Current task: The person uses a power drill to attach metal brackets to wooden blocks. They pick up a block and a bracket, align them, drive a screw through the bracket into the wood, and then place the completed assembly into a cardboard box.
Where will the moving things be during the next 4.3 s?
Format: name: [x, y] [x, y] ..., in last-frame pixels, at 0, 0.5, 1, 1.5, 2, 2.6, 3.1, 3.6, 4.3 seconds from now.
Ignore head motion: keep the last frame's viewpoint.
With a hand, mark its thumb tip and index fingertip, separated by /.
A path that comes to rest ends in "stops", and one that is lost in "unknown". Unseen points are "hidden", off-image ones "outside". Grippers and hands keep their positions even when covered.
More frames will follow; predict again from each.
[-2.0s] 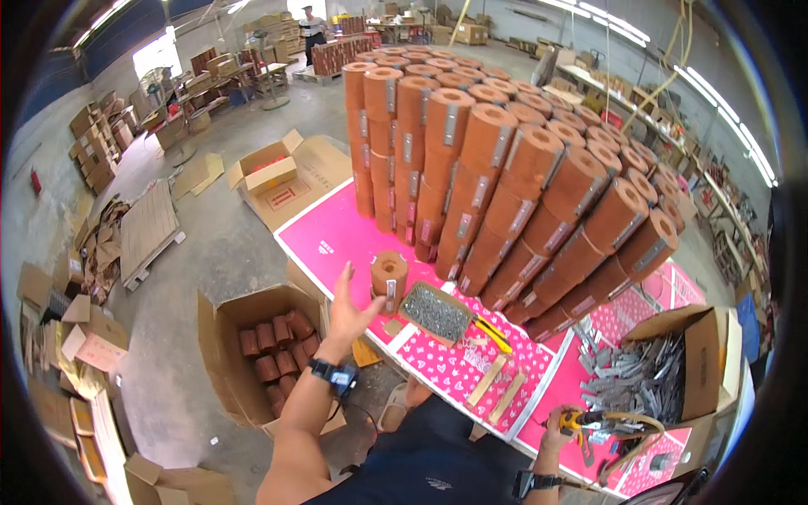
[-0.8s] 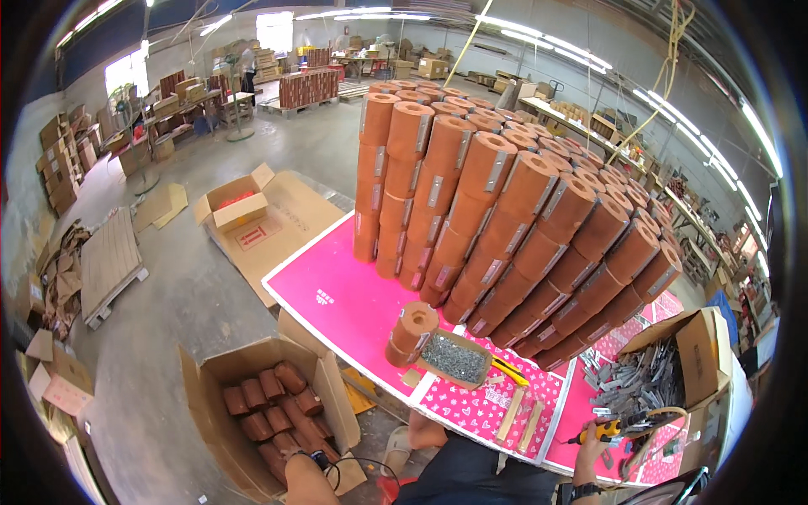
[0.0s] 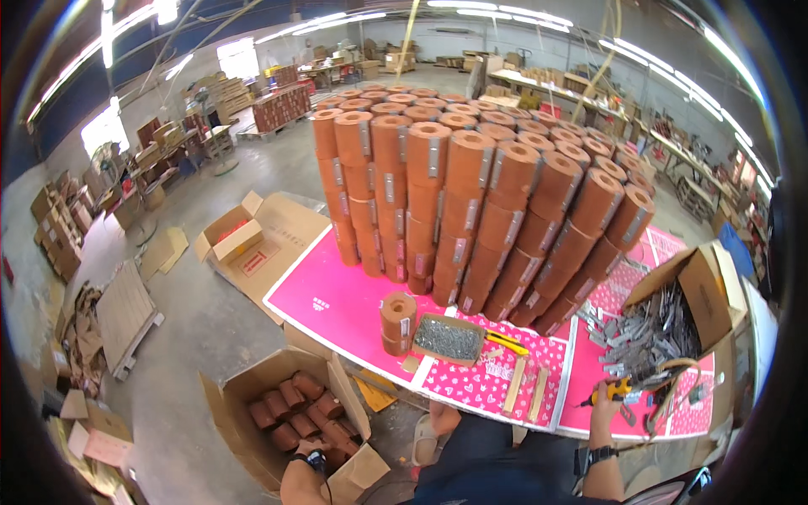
yellow pneumatic screwdriver: [615, 391] [602, 401] [602, 403] [602, 408] [596, 410] [579, 431] [576, 414] [591, 382] [588, 391]
brown cylindrical wooden block: hidden [302, 408] [511, 390] [504, 395] [535, 389] stops
flat metal bracket: hidden hidden hidden hidden hidden [585, 344] [572, 359] [524, 373] [529, 388]
right hand: [600, 382]/[607, 378] [582, 391]/[590, 389] [584, 395]/[591, 388] [581, 396]/[593, 389] [580, 397]/[591, 390] [571, 410]/[584, 402] [564, 408]/[577, 394] [575, 382]/[583, 377] [572, 388]/[580, 381]

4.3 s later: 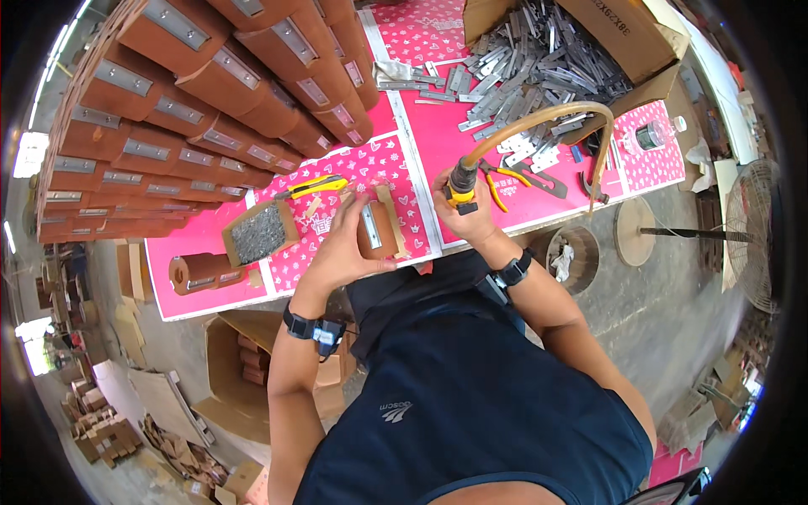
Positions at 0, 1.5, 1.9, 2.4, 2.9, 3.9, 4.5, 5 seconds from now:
yellow pneumatic screwdriver: [461, 187] [477, 184] [483, 183] [484, 181] [481, 181] [484, 166] [456, 173] [446, 186]
small silver screw: hidden hidden hidden hidden hidden [374, 253] [395, 254] [396, 257]
left hand: [386, 247]/[366, 200] [390, 259]/[360, 198] [390, 260]/[358, 198] [391, 266]/[359, 203] [276, 229]/[266, 224] [368, 252]/[367, 237] [388, 256]/[387, 247] [391, 258]/[389, 251]
right hand: [434, 193]/[441, 179] [446, 188]/[450, 173] [451, 187]/[455, 173] [447, 185]/[452, 173] [445, 185]/[451, 174] [434, 177]/[437, 163] [406, 188]/[408, 172] [396, 203]/[399, 184]

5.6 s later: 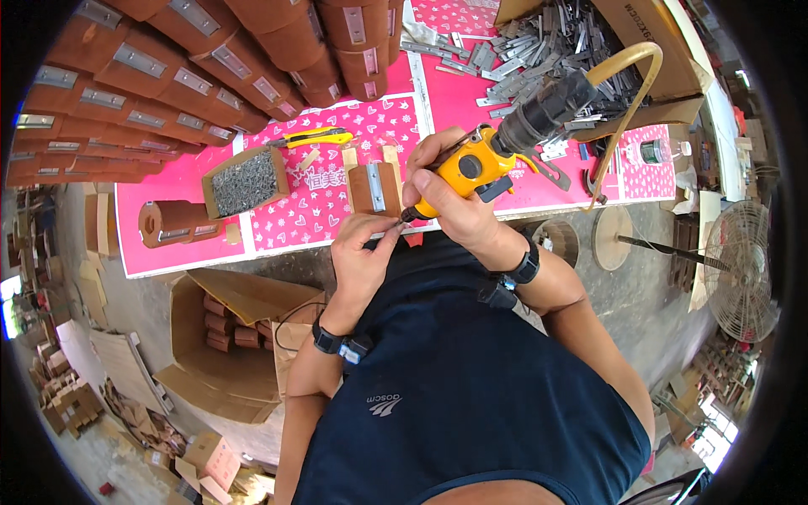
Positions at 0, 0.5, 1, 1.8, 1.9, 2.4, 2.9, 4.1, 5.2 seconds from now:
yellow pneumatic screwdriver: [473, 164] [431, 154] [416, 151] [485, 166] [488, 163] [473, 171] [473, 167] [484, 137] [419, 123]
small silver screw: [400, 223] [383, 197] hidden hidden hidden hidden hidden hidden hidden
small silver screw: hidden hidden hidden hidden hidden hidden hidden [389, 209] [378, 172]
left hand: [397, 225]/[393, 218] [380, 202]/[377, 193] [401, 216]/[358, 177] [322, 190]/[309, 180] [265, 173]/[254, 167] [259, 183]/[252, 183] [272, 177]/[268, 172] [385, 212]/[384, 203] [378, 178]/[373, 168]
right hand: [416, 174]/[424, 159] [378, 169]/[385, 148] [370, 168]/[371, 154] [434, 168]/[443, 146] [445, 167]/[454, 150] [439, 175]/[446, 162] [439, 175]/[446, 161] [430, 150]/[430, 132] [372, 140]/[375, 120]

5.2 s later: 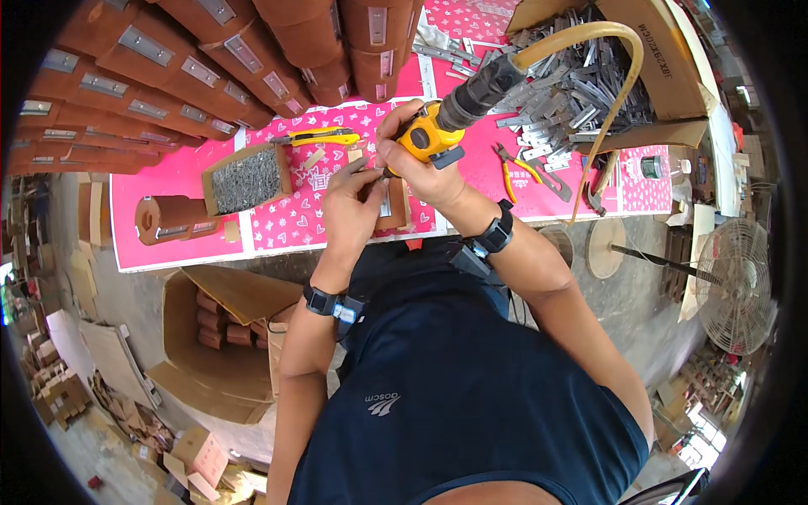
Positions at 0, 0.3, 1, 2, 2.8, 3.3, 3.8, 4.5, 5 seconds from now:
yellow pneumatic screwdriver: [433, 130] [423, 132] [419, 132] [517, 168] [514, 168] [500, 197] [494, 199] [511, 184] [506, 181]
brown cylindrical wooden block: [386, 203] [383, 198] [382, 192] [374, 193] [368, 195] hidden hidden [373, 194] [373, 194]
flat metal bracket: hidden hidden hidden hidden hidden hidden [471, 129] [371, 150] [372, 176]
left hand: [383, 182]/[379, 171] [393, 198]/[363, 159] [398, 196]/[365, 159] [369, 227]/[350, 158] [362, 231]/[347, 161] [480, 127]/[478, 108] [458, 138]/[454, 118] [373, 153]/[373, 118] [368, 176]/[374, 145]
right hand: [384, 144]/[390, 125] [377, 149]/[377, 133] [376, 151]/[378, 140] [482, 164]/[491, 156] [484, 165]/[494, 157] [474, 182]/[489, 173] [472, 188]/[484, 177] [478, 175]/[489, 167] [476, 173]/[489, 164]

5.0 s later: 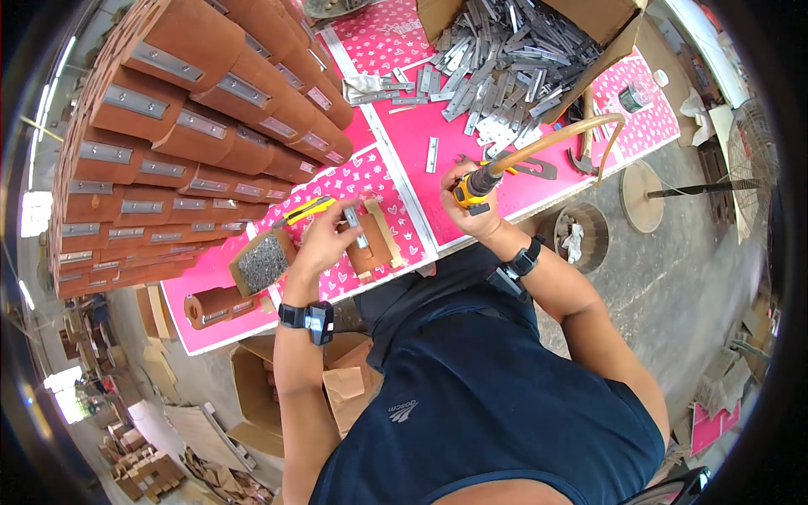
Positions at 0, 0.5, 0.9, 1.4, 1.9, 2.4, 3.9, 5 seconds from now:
yellow pneumatic screwdriver: [473, 188] [476, 184] [476, 185] [467, 184] [469, 180] [441, 177] [400, 220] [366, 212]
flat metal bracket: [356, 229] [362, 238] [362, 237] [362, 237] [362, 237] [362, 237] [357, 235] [367, 249]
left hand: [357, 228]/[355, 200] [379, 270]/[347, 208] [299, 237]/[280, 225] [278, 258]/[274, 259] [285, 261]/[287, 254] [377, 264]/[378, 254] [374, 254]/[369, 245] [401, 256]/[352, 226]
right hand: [444, 192]/[449, 180] [444, 191]/[449, 177] [444, 190]/[449, 178] [440, 191]/[443, 177] [432, 191]/[434, 176] [398, 205]/[393, 187] [359, 247]/[354, 228] [343, 240]/[341, 229]

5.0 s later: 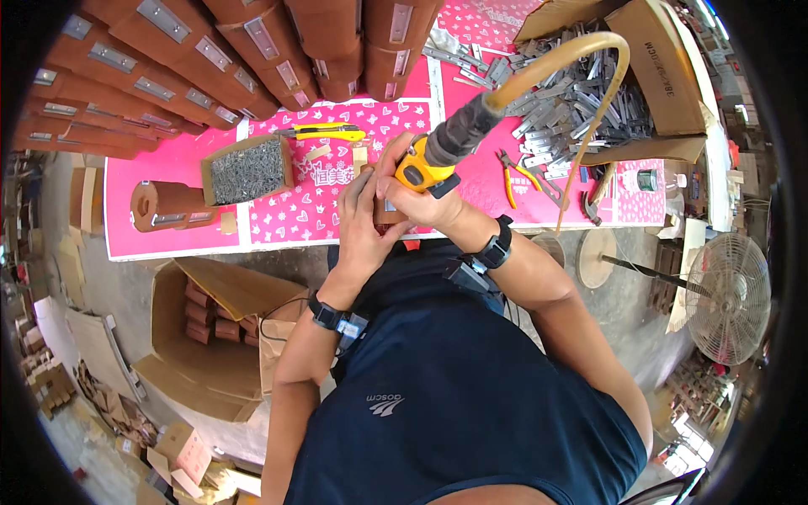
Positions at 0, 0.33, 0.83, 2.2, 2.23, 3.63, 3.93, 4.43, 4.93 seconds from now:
yellow pneumatic screwdriver: [427, 163] [512, 174] [499, 181] [538, 152] [535, 152] [485, 152] [449, 139] [450, 131] [440, 131]
brown cylindrical wooden block: [386, 202] [390, 193] [396, 189] [396, 189] [396, 189] [397, 197] [395, 197] [392, 197] [386, 189]
flat metal bracket: [389, 201] [392, 186] [393, 184] [393, 184] [393, 184] [392, 177] [391, 196] [391, 194] [388, 185]
small silver screw: hidden hidden hidden [392, 209] [393, 209] [398, 187] [395, 181] [392, 171] hidden
left hand: [408, 220]/[377, 169] [395, 218]/[372, 168] [266, 170]/[260, 166] [384, 207]/[391, 197] [386, 208]/[393, 198] [392, 194]/[394, 182] [385, 178]/[388, 163] [388, 176]/[387, 164] [398, 192]/[371, 153]
right hand: [383, 180]/[389, 167] [464, 176]/[474, 155] [465, 182]/[473, 173] [491, 161]/[488, 138] [487, 162]/[484, 137] [434, 161]/[437, 140] [400, 150]/[404, 131] [402, 142]/[408, 122] [396, 137]/[399, 123]

